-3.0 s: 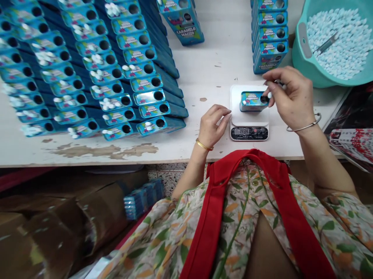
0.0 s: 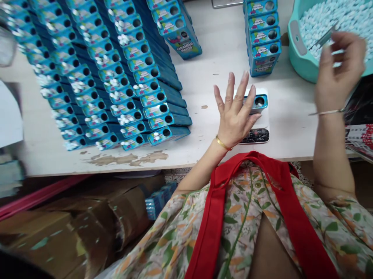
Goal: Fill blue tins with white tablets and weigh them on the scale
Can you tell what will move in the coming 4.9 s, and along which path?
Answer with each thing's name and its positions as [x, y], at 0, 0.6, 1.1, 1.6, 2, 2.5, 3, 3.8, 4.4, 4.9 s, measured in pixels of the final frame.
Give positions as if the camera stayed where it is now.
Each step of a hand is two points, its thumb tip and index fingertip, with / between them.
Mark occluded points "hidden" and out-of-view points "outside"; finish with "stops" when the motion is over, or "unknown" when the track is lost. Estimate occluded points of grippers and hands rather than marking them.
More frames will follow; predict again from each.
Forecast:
blue tin: [258, 102] [258, 102] [258, 102] [258, 102] [258, 102] [258, 102] [258, 102] [267, 71] [265, 65] [265, 65]
blue tin: [184, 42] [184, 42] [184, 42] [184, 42] [184, 42] [184, 42] [184, 42] [184, 42] [184, 28] [222, 91]
left hand: [264, 117]/[259, 95] [213, 113]/[214, 105] [214, 121]/[216, 116] [215, 123]/[217, 119] [215, 121]/[218, 118] [217, 121]/[219, 119] [219, 120]/[222, 119] [264, 82]/[265, 62] [193, 11]/[191, 17] [221, 85]/[216, 90]

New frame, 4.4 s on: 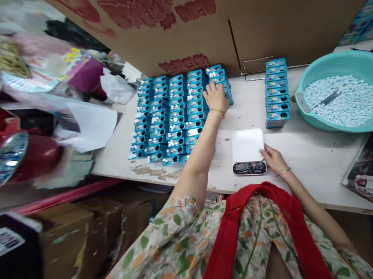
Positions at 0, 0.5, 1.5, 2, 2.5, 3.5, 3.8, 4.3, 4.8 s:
blue tin: [225, 93] [243, 130] [242, 141] stops
left hand: [232, 86]/[231, 88] [243, 127]/[239, 130] [222, 155]/[222, 145] [245, 155]/[242, 136] [229, 154]/[227, 140] [221, 163]/[223, 156] [222, 162]/[224, 156] [222, 161]/[225, 156] [224, 161]/[226, 158]

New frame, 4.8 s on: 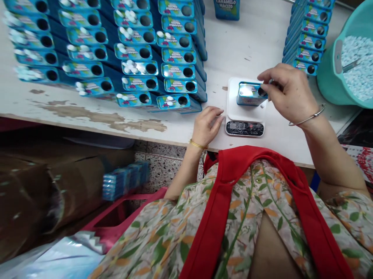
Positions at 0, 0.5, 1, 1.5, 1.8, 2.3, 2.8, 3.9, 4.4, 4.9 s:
blue tin: [252, 93] [252, 93] [252, 93] [252, 93] [252, 93] [302, 88] [305, 79] stops
blue tin: [227, 9] [227, 9] [227, 9] [227, 9] [227, 9] [227, 9] outside [252, 93] stops
left hand: [223, 116]/[224, 114] [222, 115]/[223, 114] [223, 116]/[224, 115] [224, 115]/[226, 114] [247, 108]/[243, 88] [294, 95]/[301, 83] outside [221, 118]/[219, 119] [215, 120]/[215, 122] [215, 123]/[214, 124]
right hand: [263, 85]/[256, 84] [264, 108]/[266, 104] [265, 105]/[266, 105] [270, 88]/[268, 91] [278, 92]/[274, 93] [283, 119]/[277, 121] [282, 120]/[277, 121] [279, 110]/[280, 115] [264, 80]/[266, 80] unknown

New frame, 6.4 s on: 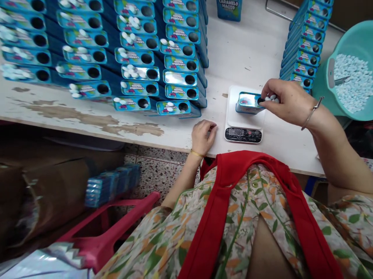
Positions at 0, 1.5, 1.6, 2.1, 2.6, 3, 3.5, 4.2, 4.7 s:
blue tin: [249, 102] [249, 102] [249, 102] [249, 102] [249, 102] [249, 102] [249, 102] [295, 115] [295, 103]
blue tin: [230, 9] [230, 9] [230, 9] [230, 9] [230, 9] [230, 9] [230, 9] [230, 9] outside
small bunch of white tablets: [272, 98] [287, 95] [289, 99] [284, 96] hidden hidden hidden hidden hidden
left hand: [216, 127]/[215, 129] [216, 126]/[215, 129] [216, 126]/[215, 129] [216, 126]/[215, 129] [216, 126]/[215, 130] [215, 126]/[215, 129] [222, 120]/[219, 113] [284, 121]/[289, 108] [242, 9]/outside
right hand: [259, 105]/[259, 99] [279, 87]/[282, 85] [280, 101]/[283, 93] [266, 99]/[270, 99] [260, 100]/[257, 102] [263, 96]/[261, 97] [283, 128]/[281, 129] [282, 134]/[276, 135] [282, 134]/[276, 135]

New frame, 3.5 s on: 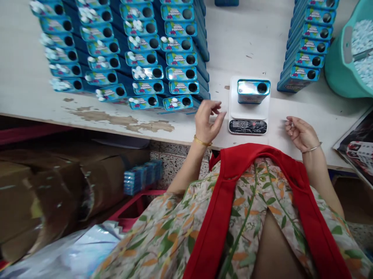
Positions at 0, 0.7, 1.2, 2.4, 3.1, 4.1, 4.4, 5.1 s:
blue tin: [253, 90] [302, 100] [301, 86] stops
blue tin: [227, 2] [227, 2] outside [255, 88] stops
small bunch of white tablets: hidden hidden hidden hidden hidden hidden [334, 55] [280, 72]
left hand: [224, 112]/[222, 105] [291, 108]/[296, 94] outside [220, 115]/[220, 112] [220, 123]/[221, 121] stops
right hand: [290, 117]/[289, 118] [289, 123]/[284, 125] [290, 123]/[283, 125] [284, 126]/[281, 132] [266, 75]/[269, 85] unknown

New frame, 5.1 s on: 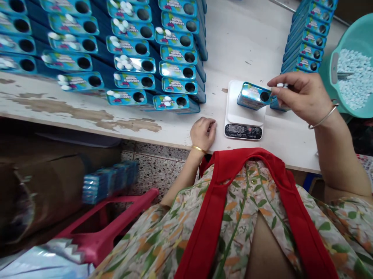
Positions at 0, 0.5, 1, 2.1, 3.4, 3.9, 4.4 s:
white digital scale: [245, 112] [245, 112] [245, 112] [245, 112] [245, 112] [246, 113] [236, 111]
small bunch of white tablets: [282, 85] [294, 117] [294, 111] [295, 142] [277, 149] hidden hidden
left hand: [215, 124]/[215, 125] [215, 124]/[215, 125] [220, 119]/[218, 113] [284, 63]/[282, 37] [229, 106]/[228, 97] [221, 122]/[227, 115] [214, 123]/[214, 116]
right hand: [267, 92]/[267, 87] [281, 102]/[279, 104] [280, 89]/[274, 94] [296, 132]/[288, 131] [274, 145]/[271, 141] [260, 131]/[260, 131] [256, 113]/[261, 116]

